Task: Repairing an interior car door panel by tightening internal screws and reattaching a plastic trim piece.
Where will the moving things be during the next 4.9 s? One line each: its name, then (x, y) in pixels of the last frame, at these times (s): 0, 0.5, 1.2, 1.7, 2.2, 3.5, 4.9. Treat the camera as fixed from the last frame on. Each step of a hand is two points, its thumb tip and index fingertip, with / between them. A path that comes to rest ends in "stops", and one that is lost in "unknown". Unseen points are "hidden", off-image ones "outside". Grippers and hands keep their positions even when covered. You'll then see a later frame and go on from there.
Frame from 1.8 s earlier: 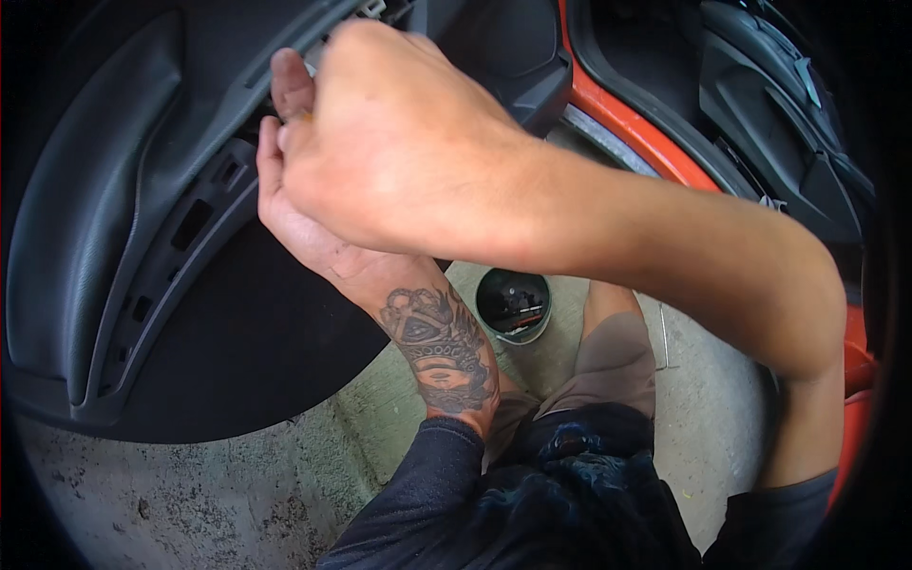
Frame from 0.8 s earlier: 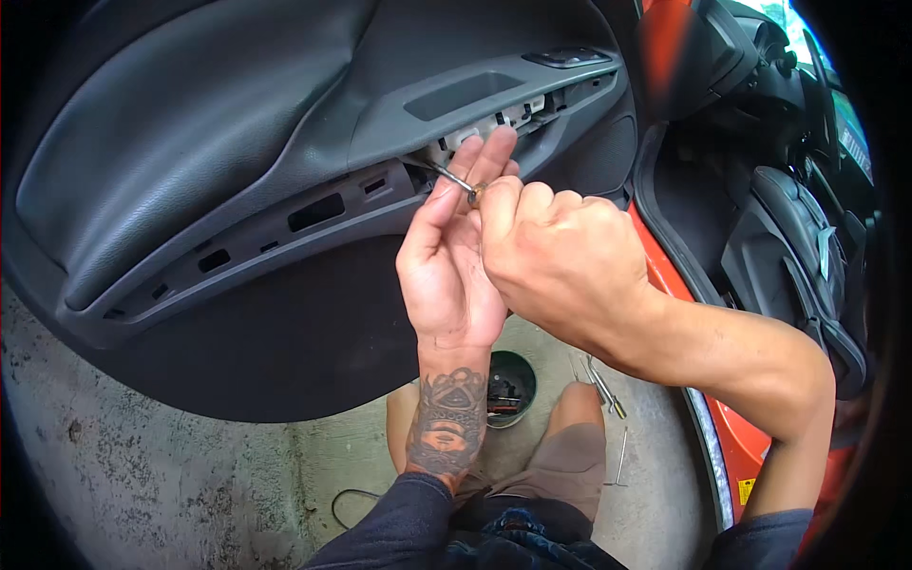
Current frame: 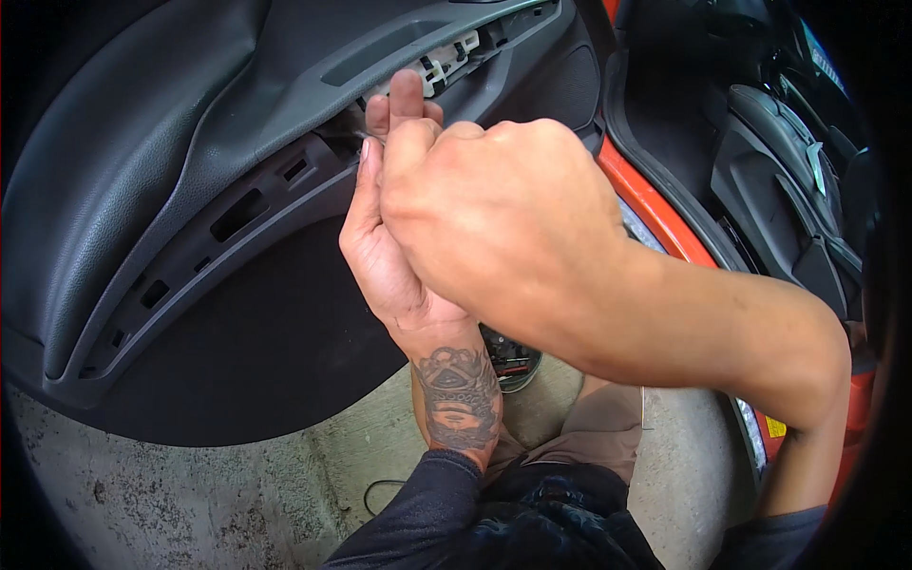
screwdriver with amber and black handle: hidden hidden hidden (539, 369) (550, 383) (571, 320) (570, 308)
left hand: (363, 150)/(378, 105) (369, 139)/(399, 93) (514, 338)/(527, 324) (530, 379)/(526, 375) (544, 403)/(535, 400) (469, 375)/(447, 342) (422, 348)/(379, 315)
right hand: (440, 198)/(450, 159) (448, 206)/(450, 200) (489, 386)/(475, 380) (528, 376)/(519, 383) (547, 386)/(539, 395) (557, 327)/(569, 319) (559, 311)/(568, 305)

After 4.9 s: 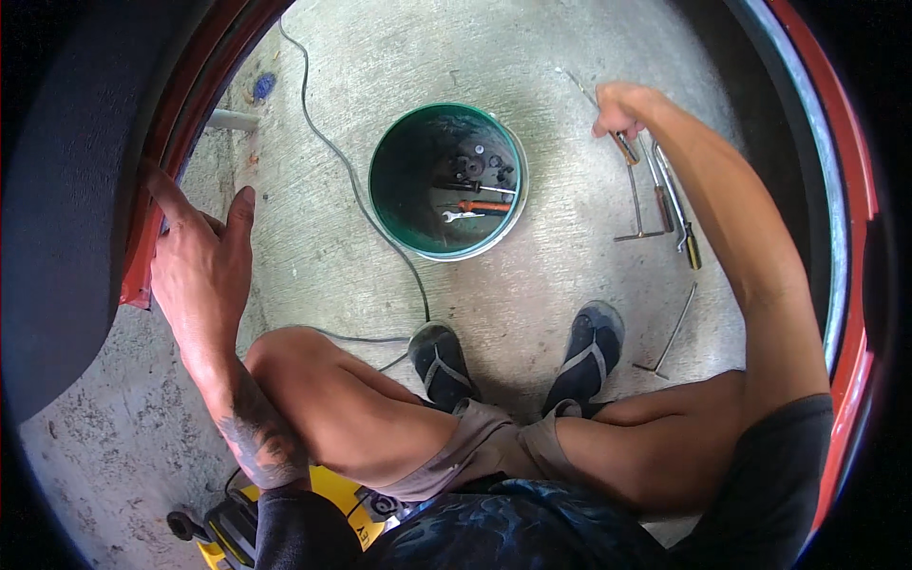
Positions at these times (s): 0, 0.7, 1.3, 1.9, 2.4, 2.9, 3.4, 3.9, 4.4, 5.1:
screwdriver with amber and black handle: (616, 134) (588, 164) stops
left hand: (240, 195)/(148, 166) (328, 357)/(300, 263) (352, 350)/(334, 267) (337, 308)/(320, 239) (342, 313)/(341, 249) (384, 310)/(384, 243) (575, 568)/(792, 344) unknown
right hand: (599, 132)/(617, 127) (620, 133)/(638, 122) (652, 136)/(649, 130) (613, 108)/(613, 105) unknown

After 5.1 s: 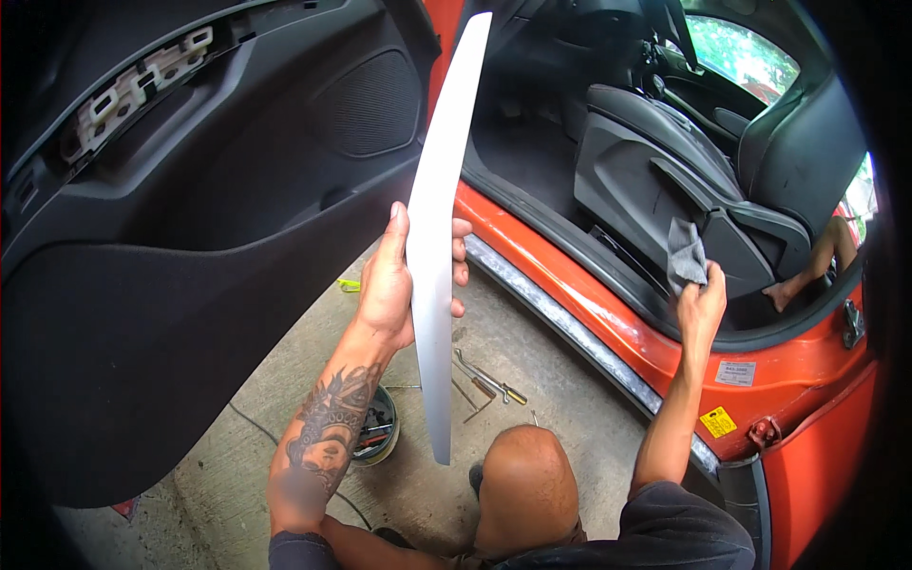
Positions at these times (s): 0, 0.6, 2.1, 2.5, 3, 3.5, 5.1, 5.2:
long silver plastic trim strip: (433, 228) (478, 219) (424, 237) (392, 216) (407, 205) (391, 210) (336, 146) (336, 140)
gray cloth rag: (687, 256) (448, 237) (550, 149) (389, 383) (420, 370) (404, 388) (619, 253) (626, 253)
left hand: (389, 201)/(465, 227) (463, 285)/(457, 246) (404, 205)/(432, 194) (358, 173)/(395, 158) (374, 172)/(414, 168) (357, 172)/(396, 164) (291, 165)/(321, 131) (307, 171)/(331, 149)
right hand: (698, 278)/(697, 265) (479, 235)/(488, 187) (576, 148)/(561, 107) (447, 388)/(416, 388) (471, 370)/(455, 363) (452, 375)/(445, 370) (613, 283)/(616, 241) (601, 289)/(626, 234)

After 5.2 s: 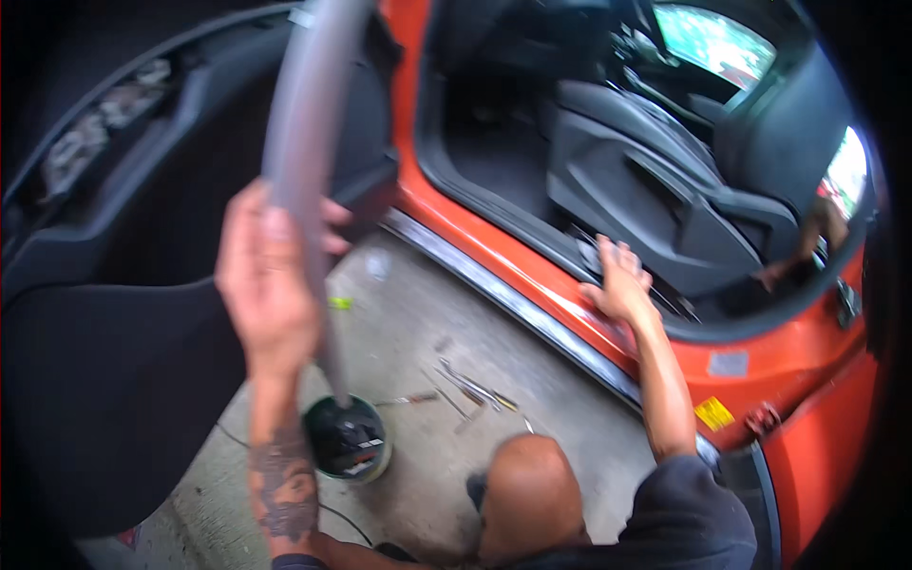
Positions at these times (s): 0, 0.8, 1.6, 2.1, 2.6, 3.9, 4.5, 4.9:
long silver plastic trim strip: (299, 171) (412, 112) (236, 342) (224, 385) (67, 329) (33, 226) (101, 169) (110, 175)
left hand: (275, 202)/(299, 176) (375, 273)/(351, 256) (334, 327)/(319, 315) (240, 397)/(232, 389) unknown
right hand: (584, 293)/(607, 235) (382, 351)/(373, 251) (401, 310)/(380, 270) (396, 276)/(365, 236) (289, 159)/(223, 116) (214, 112)/(155, 78) (186, 129)/(131, 85) (214, 118)/(168, 67)

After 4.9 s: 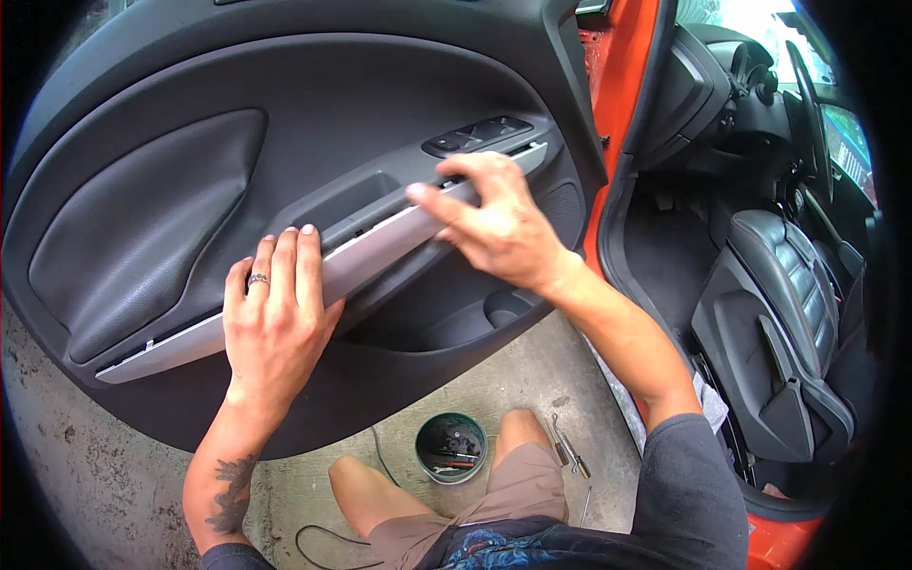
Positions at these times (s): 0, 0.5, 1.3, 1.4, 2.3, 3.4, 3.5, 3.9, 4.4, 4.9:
long silver plastic trim strip: (356, 262) (378, 256) (396, 244) (396, 246) (394, 240) (346, 260) (343, 259) (333, 270) (351, 258) (353, 250)
left hand: (319, 297)/(304, 225) (357, 282)/(346, 205) (359, 254)/(352, 208) (359, 256)/(355, 203) (372, 257)/(352, 222) (397, 221)/(352, 228) (403, 220)/(361, 227) (399, 217)/(360, 230) stops
right hand: (447, 229)/(412, 192) (534, 170)/(527, 141) (541, 164)/(517, 122) (542, 164)/(519, 121) (535, 153)/(527, 124) (460, 123)/(459, 108) (643, 157)/(563, 205) (559, 133)/(522, 183) (574, 88)/(556, 124) (543, 130)/(543, 121)

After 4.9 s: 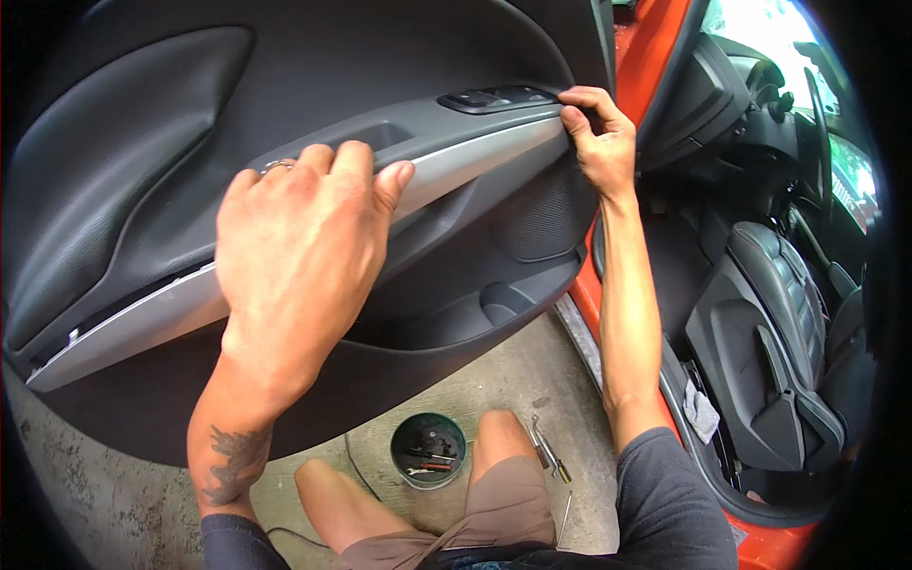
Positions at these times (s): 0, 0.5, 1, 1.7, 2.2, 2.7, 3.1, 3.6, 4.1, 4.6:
long silver plastic trim strip: (335, 224) (307, 237) (308, 247) (309, 242) (312, 252) (299, 252) (295, 247) (303, 265) (305, 265) (297, 261)
left hand: (403, 174)/(345, 193) (325, 236)/(284, 206) (338, 200)/(284, 196) (376, 186)/(310, 197) (378, 206)/(298, 201) (327, 256)/(339, 188) (329, 252)/(326, 196) (329, 276)/(333, 208) (338, 253)/(324, 223) (345, 229)/(325, 194)
right hand: (561, 109)/(561, 100) (532, 112)/(529, 82) (369, 194)/(364, 154) (395, 180)/(376, 127) (386, 184)/(374, 164) (435, 218)/(409, 168) (420, 218)/(402, 176) (426, 223)/(411, 181) (424, 225)/(411, 190) (399, 195)/(381, 170)

